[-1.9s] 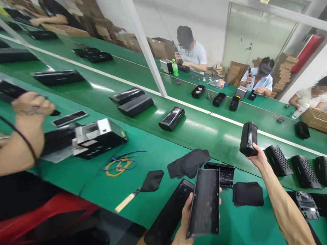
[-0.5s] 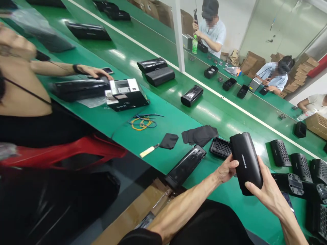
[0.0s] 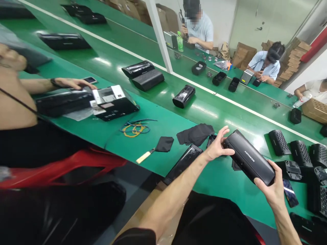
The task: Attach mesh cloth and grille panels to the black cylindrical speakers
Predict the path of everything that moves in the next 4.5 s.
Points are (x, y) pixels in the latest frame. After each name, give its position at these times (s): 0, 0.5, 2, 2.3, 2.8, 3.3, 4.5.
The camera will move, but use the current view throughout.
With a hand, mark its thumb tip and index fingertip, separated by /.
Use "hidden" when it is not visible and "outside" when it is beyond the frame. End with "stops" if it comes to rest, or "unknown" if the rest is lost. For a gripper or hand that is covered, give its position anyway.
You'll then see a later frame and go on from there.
black cylindrical speaker: (249, 158) (258, 160) (250, 182) (252, 178) (260, 142) (275, 133) (275, 133)
black grille panel with mesh cloth: (242, 167) (256, 172) (250, 188) (253, 179) (261, 142) (276, 132) (276, 132)
black perforated grille panel: (219, 146) (219, 146) (219, 146) (219, 146) (219, 146) (219, 146) (231, 175)
black mesh cloth sheet: (244, 164) (244, 164) (244, 164) (244, 164) (244, 164) (244, 164) (238, 169)
left hand: (234, 153)/(233, 131) (234, 155)/(236, 137) (226, 175)/(223, 176) (229, 175)/(224, 177) (230, 149)/(230, 147) (218, 151)/(217, 154) (225, 163)/(224, 162)
right hand: (254, 175)/(267, 160) (269, 181)/(284, 157) (250, 198)/(248, 191) (250, 198)/(247, 193) (260, 160)/(255, 160) (255, 145)/(257, 149) (248, 170)/(251, 178)

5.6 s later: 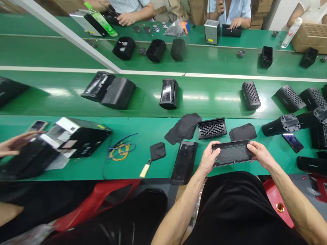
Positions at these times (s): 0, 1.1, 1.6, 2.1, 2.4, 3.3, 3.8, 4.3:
black mesh cloth sheet: (232, 152) (227, 155) (229, 154) (230, 154) (230, 153) (234, 154) (234, 154) (231, 159)
left hand: (221, 149)/(218, 144) (214, 152)/(215, 144) (216, 157)/(216, 139) (216, 159)/(217, 140) (215, 159)/(218, 140) (219, 159)/(221, 140) (221, 160)/(221, 140) (227, 145)/(237, 161)

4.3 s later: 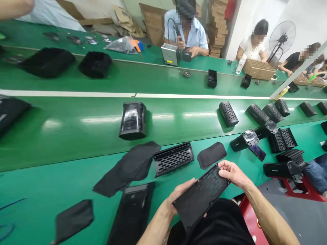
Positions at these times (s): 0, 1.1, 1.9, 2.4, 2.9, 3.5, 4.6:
black cylindrical speaker: (244, 140) (238, 179) (213, 182) (215, 180) (214, 176) (211, 175) (219, 203)
black perforated grille panel: (201, 196) (200, 188) (201, 194) (205, 192) (211, 193) (213, 191) (219, 218)
black mesh cloth sheet: (201, 197) (203, 184) hidden hidden hidden hidden hidden
left hand: (195, 179)/(209, 196) (188, 188)/(209, 175) (204, 189)/(207, 163) (207, 185)/(207, 160) (190, 187)/(183, 147) (188, 184)/(195, 160) (200, 208)/(196, 185)
right hand: (219, 172)/(219, 169) (242, 174)/(237, 155) (209, 178)/(217, 145) (217, 187)/(223, 147) (230, 188)/(237, 159) (232, 195)/(237, 150) (236, 209)/(234, 186)

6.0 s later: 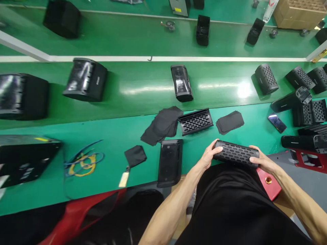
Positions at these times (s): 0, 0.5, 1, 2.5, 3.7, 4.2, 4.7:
black cylindrical speaker: (236, 154) (242, 79) (243, 69) (251, 73) stops
black perforated grille panel: (236, 153) (243, 79) (244, 68) (252, 71) stops
black perforated grille panel: (196, 122) (196, 122) (196, 122) (195, 123) (207, 147) (224, 141) (226, 141)
black mesh cloth sheet: (230, 122) (230, 122) (230, 122) (230, 122) (239, 122) (231, 137) (227, 143)
left hand: (222, 148)/(221, 140) (229, 127)/(231, 120) (226, 133)/(225, 134) (187, 125)/(178, 132) (194, 145)/(195, 142) (212, 134)/(216, 136) (220, 141)/(217, 138)
right hand: (251, 158)/(249, 148) (247, 97)/(245, 98) (242, 83)/(242, 89) (241, 118)/(243, 120) (248, 119)/(246, 120) (234, 130)/(234, 131) (232, 133)/(234, 136)

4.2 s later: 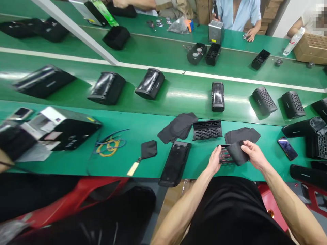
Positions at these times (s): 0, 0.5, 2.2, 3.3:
black mesh cloth sheet: (238, 152) (232, 158) stops
left hand: (220, 145)/(223, 148) (226, 154)/(223, 150) (223, 153)/(222, 148) (220, 155)/(221, 147)
right hand: (241, 146)/(241, 147) (239, 149)/(241, 152) (244, 153)/(245, 156) (246, 151)/(246, 156)

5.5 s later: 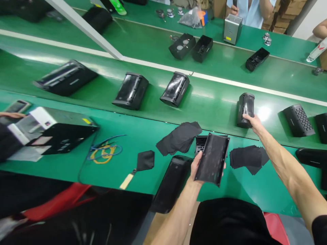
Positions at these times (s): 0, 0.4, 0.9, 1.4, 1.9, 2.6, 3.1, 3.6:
black cylindrical speaker: (246, 110) (305, 139) (266, 202) (247, 218) (253, 209) (275, 226) (278, 198) (272, 239)
black perforated grille panel: (213, 159) (220, 160) (239, 180) (242, 196) (247, 193) (259, 199) (266, 191) (256, 214)
black mesh cloth sheet: (213, 159) (220, 160) (240, 179) hidden hidden hidden hidden hidden
left hand: (201, 150)/(224, 153) (209, 152)/(233, 152) (236, 188)/(249, 167) (243, 212)/(258, 174) (249, 194)/(253, 165) (238, 193)/(243, 146) (240, 184)/(249, 162) (233, 208)/(234, 165)
right hand: (244, 110)/(244, 113) outside/(285, 133) (268, 195)/(281, 156) (254, 195)/(268, 159) (260, 205)/(299, 175) (282, 211)/(297, 175) (260, 200)/(280, 163) (272, 223)/(283, 177)

